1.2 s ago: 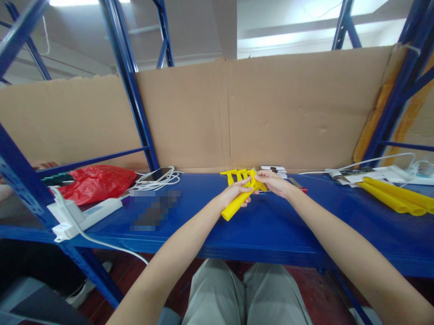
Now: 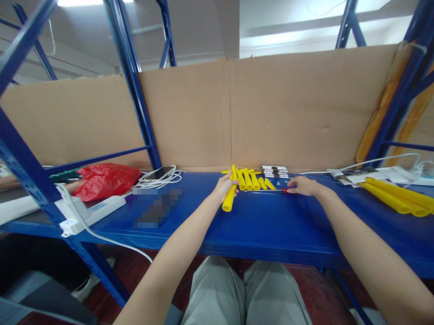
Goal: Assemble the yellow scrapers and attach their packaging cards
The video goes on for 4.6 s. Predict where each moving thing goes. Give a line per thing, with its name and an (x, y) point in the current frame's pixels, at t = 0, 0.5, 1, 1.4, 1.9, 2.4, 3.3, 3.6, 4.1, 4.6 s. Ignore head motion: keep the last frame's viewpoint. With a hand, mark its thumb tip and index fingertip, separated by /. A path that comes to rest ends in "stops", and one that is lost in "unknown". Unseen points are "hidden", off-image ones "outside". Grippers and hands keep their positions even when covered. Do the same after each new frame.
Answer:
red-handled screwdriver: (283, 191) (284, 191) (282, 183) (279, 180) (281, 177) (281, 176) (280, 178) (279, 179) stops
right hand: (285, 190)/(286, 188) (285, 195)/(286, 193) (281, 188)/(285, 186) (280, 183)/(284, 183) (281, 180)/(284, 179) (281, 179)/(285, 179) (281, 181)/(284, 182) (280, 181)/(282, 183) stops

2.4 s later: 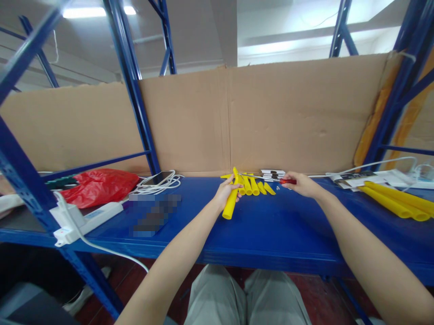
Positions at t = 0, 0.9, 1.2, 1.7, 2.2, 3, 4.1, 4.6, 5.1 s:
left hand: (241, 184)/(233, 173) (239, 188)/(234, 174) stops

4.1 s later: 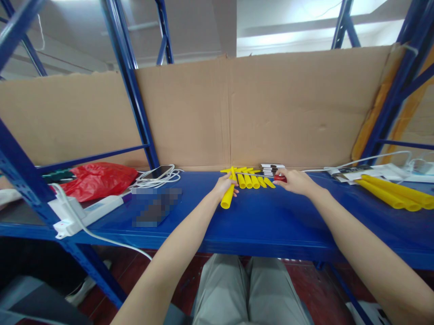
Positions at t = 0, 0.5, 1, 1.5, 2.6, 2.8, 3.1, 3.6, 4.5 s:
right hand: (276, 179)/(276, 178) (276, 179)/(278, 178) (277, 181)/(278, 180) (275, 183)/(278, 181) (276, 183)/(280, 183) (276, 184)/(282, 184) (275, 184)/(281, 185) (275, 184)/(280, 186) (276, 184)/(282, 181)

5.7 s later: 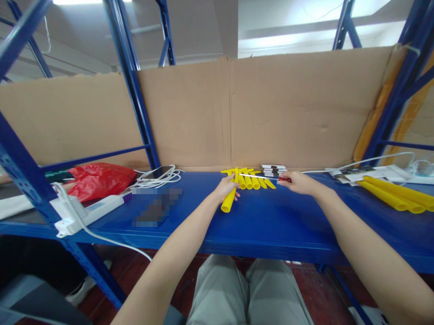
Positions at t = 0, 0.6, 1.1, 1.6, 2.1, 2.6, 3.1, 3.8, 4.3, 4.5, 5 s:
red-handled screwdriver: (279, 179) (279, 181) (280, 180) (281, 182) (283, 185) (283, 190) stops
left hand: (239, 187)/(234, 173) (239, 187)/(233, 173) (239, 179)/(234, 168) (239, 181)/(233, 172) (241, 184)/(236, 173) (239, 185)/(236, 176) (239, 184)/(237, 175) (234, 180)/(235, 172) (234, 180)/(235, 172) (234, 180)/(236, 172) (231, 178)/(234, 177)
right hand: (279, 182)/(281, 185) (278, 183)/(283, 183) (278, 183)/(284, 183) (281, 184)/(284, 185) (283, 188)/(286, 188) (283, 193)/(286, 193) (280, 192)/(282, 193) (283, 175)/(280, 173) (274, 167)/(283, 165) (273, 167)/(282, 166) (280, 160)/(288, 159)

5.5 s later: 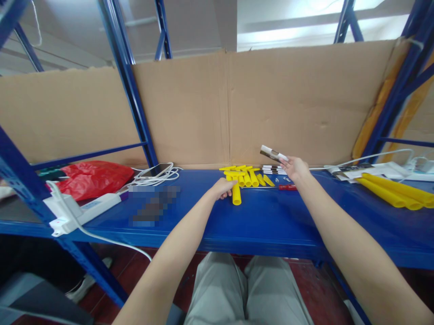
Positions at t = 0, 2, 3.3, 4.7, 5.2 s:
yellow plastic scraper: (236, 188) (222, 168) (243, 180) (249, 184) (251, 184)
black and white packaging card: (274, 154) (235, 173) (237, 170) (247, 164) (248, 164)
left hand: (237, 182)/(234, 189) (228, 165)/(232, 169) (228, 168)/(231, 167) (240, 168)/(228, 160) (242, 173)/(235, 158)
right hand: (285, 157)/(285, 154) (246, 171)/(251, 171) (250, 169)/(251, 169) (258, 164)/(261, 165) (260, 164)/(263, 165)

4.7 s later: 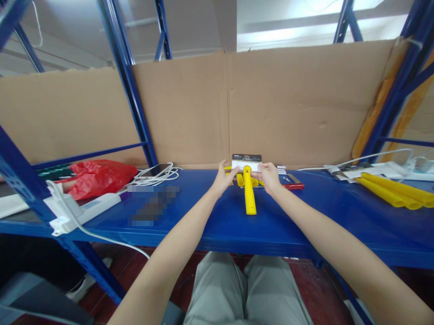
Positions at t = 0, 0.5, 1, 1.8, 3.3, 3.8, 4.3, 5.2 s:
yellow plastic scraper: (248, 183) (250, 184) (252, 188) (252, 188) (265, 184) (362, 186) (368, 188) (380, 192)
black and white packaging card: (246, 163) (247, 164) (243, 166) (239, 167) (251, 157) (350, 160) (349, 164) (348, 169)
left hand: (239, 167)/(227, 159) (241, 173)/(234, 158) (250, 182)/(248, 165) (250, 182)/(242, 165) (243, 187)/(244, 160) (241, 187)/(244, 164) (240, 187)/(247, 168) (241, 188)/(248, 171)
right hand: (258, 164)/(261, 165) (259, 164)/(262, 165) (256, 166)/(259, 165) (244, 173)/(250, 164) (254, 169)/(247, 168) (342, 169)/(340, 166) unknown

